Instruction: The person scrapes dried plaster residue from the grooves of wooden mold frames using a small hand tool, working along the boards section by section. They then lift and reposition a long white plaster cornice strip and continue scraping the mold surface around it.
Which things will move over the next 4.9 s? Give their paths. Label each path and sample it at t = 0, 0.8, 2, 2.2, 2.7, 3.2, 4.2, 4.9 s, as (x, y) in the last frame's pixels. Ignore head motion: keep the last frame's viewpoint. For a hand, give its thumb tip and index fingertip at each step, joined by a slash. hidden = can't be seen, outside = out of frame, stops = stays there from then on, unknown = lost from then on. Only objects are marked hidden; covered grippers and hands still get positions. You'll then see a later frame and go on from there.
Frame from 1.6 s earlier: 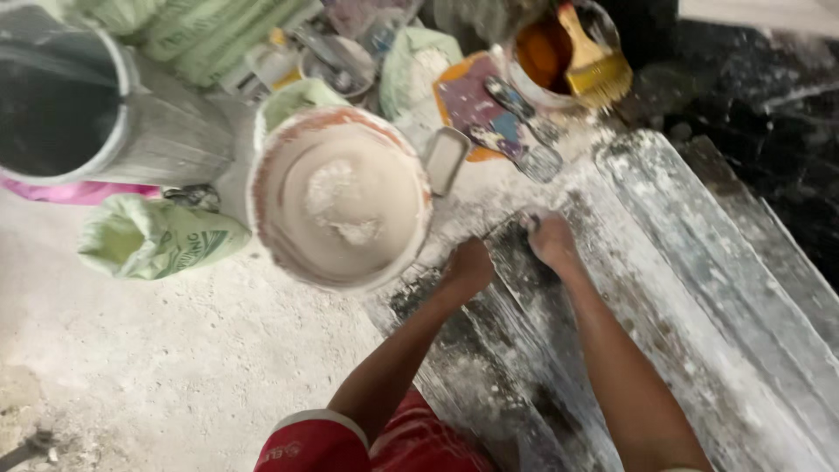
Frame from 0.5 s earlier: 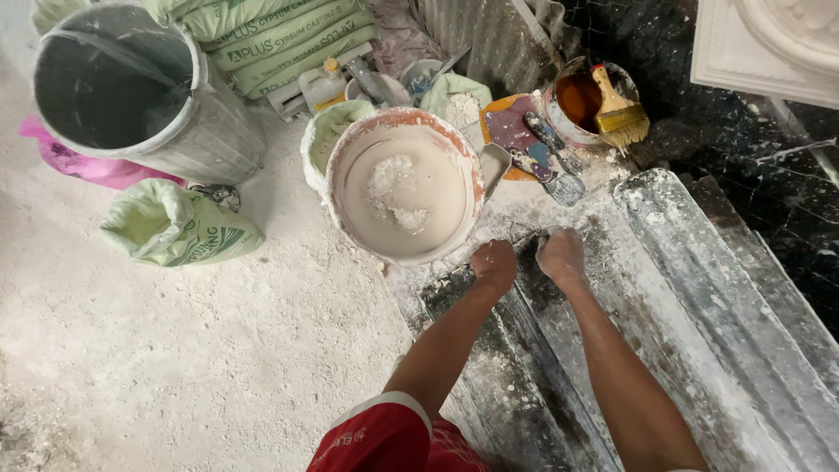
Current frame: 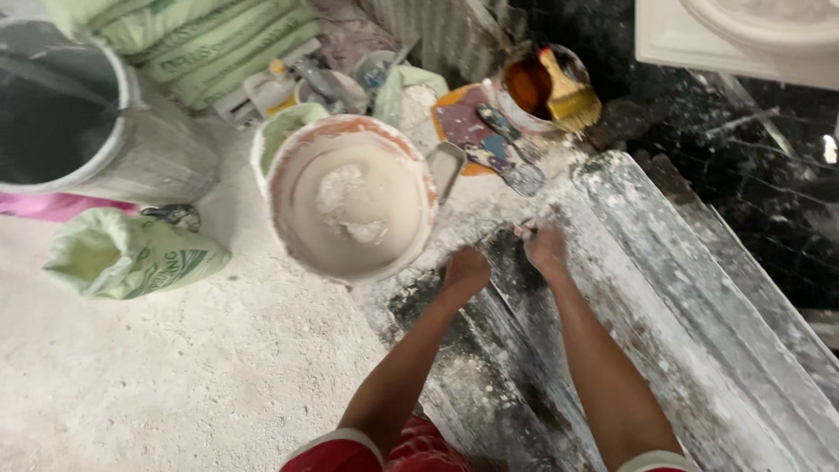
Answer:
small hand scraper: (527, 231) (542, 232) (517, 244) (515, 243) (525, 229) (529, 231) (523, 230) (508, 237)
left hand: (487, 263)/(482, 261) (534, 255)/(491, 250) (480, 255)/(474, 252) (461, 247)/(463, 241) (481, 253)/(471, 258) (505, 257)/(484, 250) (496, 273)/(486, 267) (481, 254)/(468, 255)
right hand: (520, 224)/(523, 224) (536, 232)/(548, 234) (526, 242)/(527, 222) (523, 242)/(525, 229) (528, 228)/(523, 225) (527, 227)/(534, 228) (522, 226)/(519, 220) (519, 241)/(519, 227)

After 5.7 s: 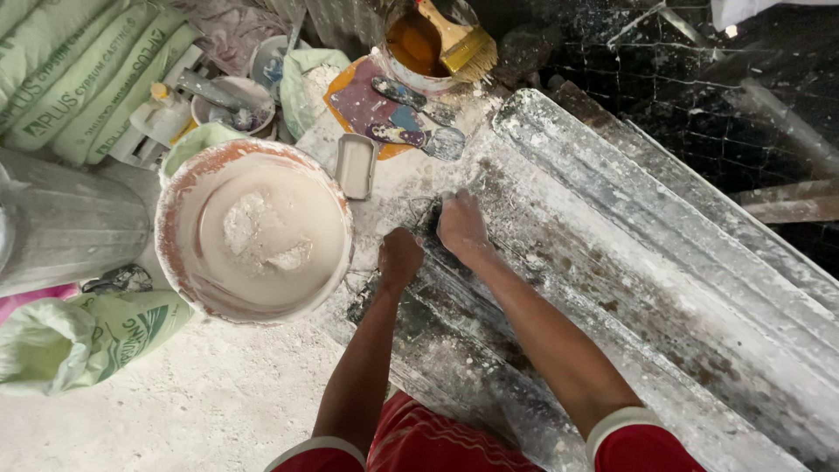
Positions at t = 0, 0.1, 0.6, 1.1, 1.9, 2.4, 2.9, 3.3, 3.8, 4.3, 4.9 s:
small hand scraper: (440, 212) (441, 213) (458, 195) (462, 195) (456, 201) (446, 211) (444, 218) (443, 220) (446, 213) (466, 221) (694, 395)
left hand: (420, 238)/(409, 242) (420, 237)/(409, 241) (427, 235)/(428, 240) (451, 225)/(420, 235) (443, 229)/(417, 233) (413, 233)/(409, 237) (414, 232)/(407, 239) (413, 232)/(405, 239) (413, 231)/(408, 244) (412, 238)/(407, 240) (568, 304)/(567, 289)
right hand: (452, 217)/(449, 201) (453, 215)/(449, 201) (456, 194)/(457, 193) (452, 193)/(462, 194) (450, 198)/(457, 201) (445, 205)/(456, 207) (447, 213)/(453, 206) (446, 212)/(454, 205) (450, 210)/(454, 205) (465, 219)/(461, 206) (693, 390)/(694, 379)

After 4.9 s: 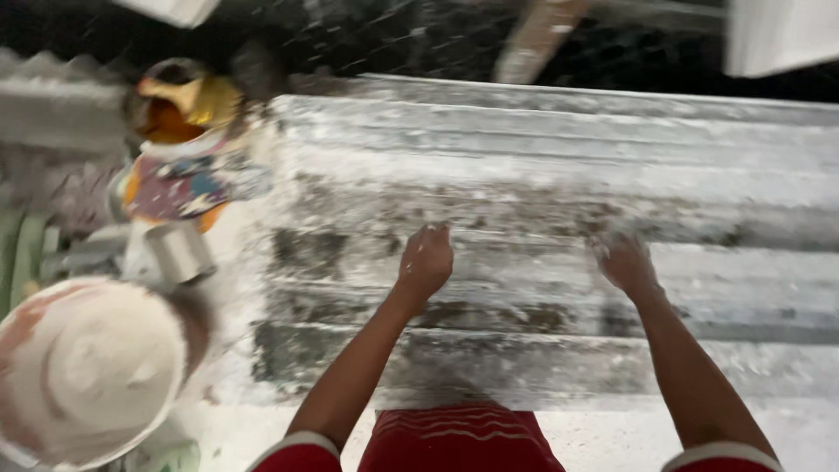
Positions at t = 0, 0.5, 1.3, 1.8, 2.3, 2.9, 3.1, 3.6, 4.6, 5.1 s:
small hand scraper: (599, 246) (612, 250) (609, 250) (608, 248) (523, 242) (517, 232) (519, 231) (520, 232) (480, 238) (484, 242)
left hand: (445, 243)/(440, 230) (501, 247)/(473, 230) (484, 252)/(463, 234) (489, 247)/(471, 230) (387, 272)/(363, 293) (407, 251)/(411, 249) (411, 250)/(413, 251) (413, 250)/(416, 248) (404, 272)/(394, 290) (403, 272)/(399, 286)
right hand: (594, 244)/(592, 234) (612, 256)/(614, 255) (604, 253)/(614, 259) (600, 250)/(609, 252) (516, 237)/(520, 227) (491, 227)/(511, 224) (490, 233)/(510, 223) (496, 230)/(510, 223) (474, 239)/(486, 237) (474, 239)/(481, 240)

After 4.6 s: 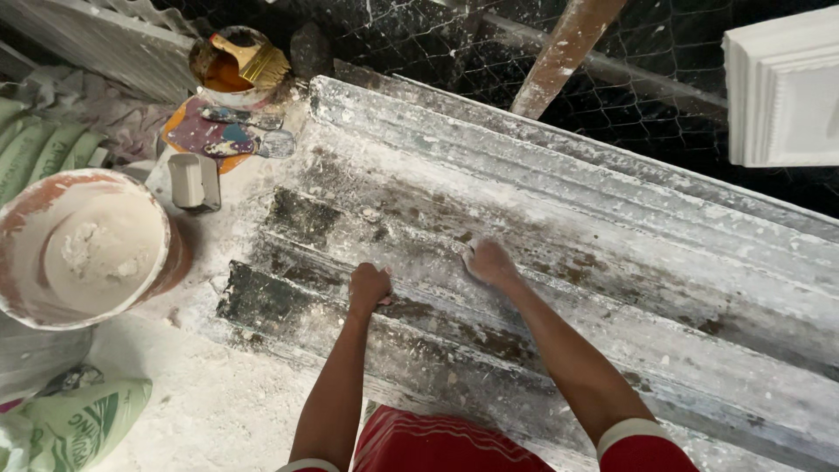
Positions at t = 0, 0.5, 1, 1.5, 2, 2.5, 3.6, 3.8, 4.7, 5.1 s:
small hand scraper: (469, 254) (471, 258) (389, 230) (282, 256) (296, 251) (293, 250) (267, 271) (270, 269) (287, 251) (281, 250)
left hand: (389, 265)/(376, 279) (389, 265)/(381, 278) (271, 312)/(264, 319) (256, 306)/(263, 314) (278, 289)/(282, 290) (286, 281)/(287, 287) (254, 305)/(245, 315) (256, 305)/(246, 315) (271, 293)/(264, 301) (259, 286)/(250, 297)
right hand: (463, 254)/(476, 256) (462, 252)/(469, 256) (379, 231)/(382, 215) (271, 260)/(283, 256) (290, 259)/(301, 250) (289, 257)/(297, 252) (262, 270)/(276, 265) (269, 272)/(283, 272) (287, 255)/(296, 245) (278, 258)/(288, 248)

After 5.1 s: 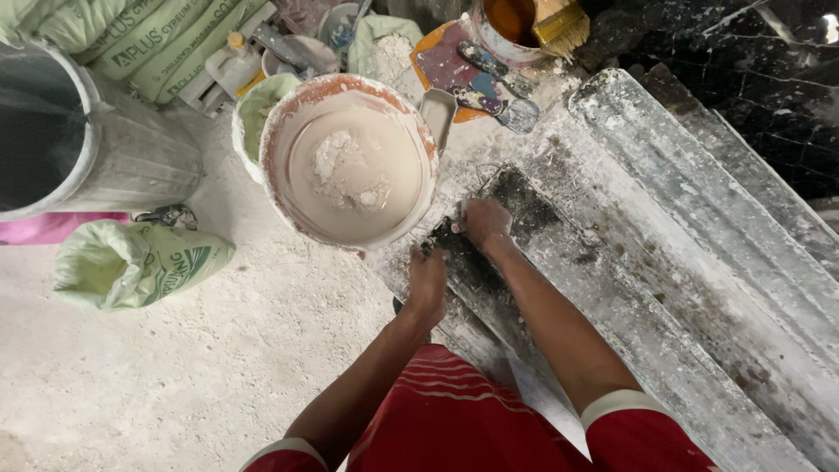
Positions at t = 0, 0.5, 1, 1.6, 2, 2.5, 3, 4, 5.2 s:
small hand scraper: (460, 219) (456, 223) (447, 228) (448, 232) (457, 228) hidden hidden hidden hidden
left hand: (446, 256)/(416, 252) (413, 268)/(402, 262) (410, 267)/(393, 255) (409, 266)/(391, 253) (405, 264)/(390, 244) (433, 293)/(419, 258) outside outside outside
right hand: (455, 226)/(466, 220) (450, 231)/(448, 214) (445, 231)/(453, 229) (448, 233)/(453, 229) (453, 229)/(455, 222) (517, 299)/(519, 288) outside outside outside

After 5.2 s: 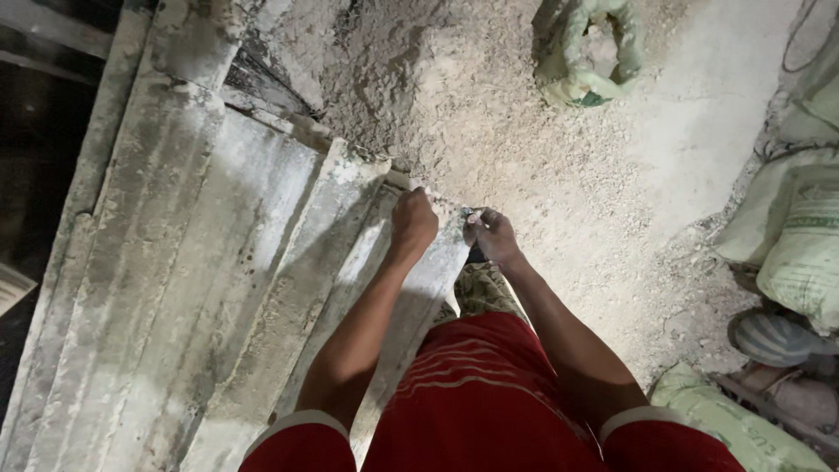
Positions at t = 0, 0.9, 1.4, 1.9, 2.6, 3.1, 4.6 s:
left hand: (426, 199)/(425, 193) (439, 183)/(433, 178) (425, 173)/(423, 167) (413, 168)/(414, 162) (412, 164)/(413, 161) (431, 168)/(419, 178) (441, 179)/(428, 177)
right hand: (464, 211)/(459, 212) (463, 186)/(458, 190) (468, 187)/(464, 189) (467, 191)/(460, 188) (467, 190)/(461, 186) (463, 188)/(458, 187) (462, 187)/(460, 196)

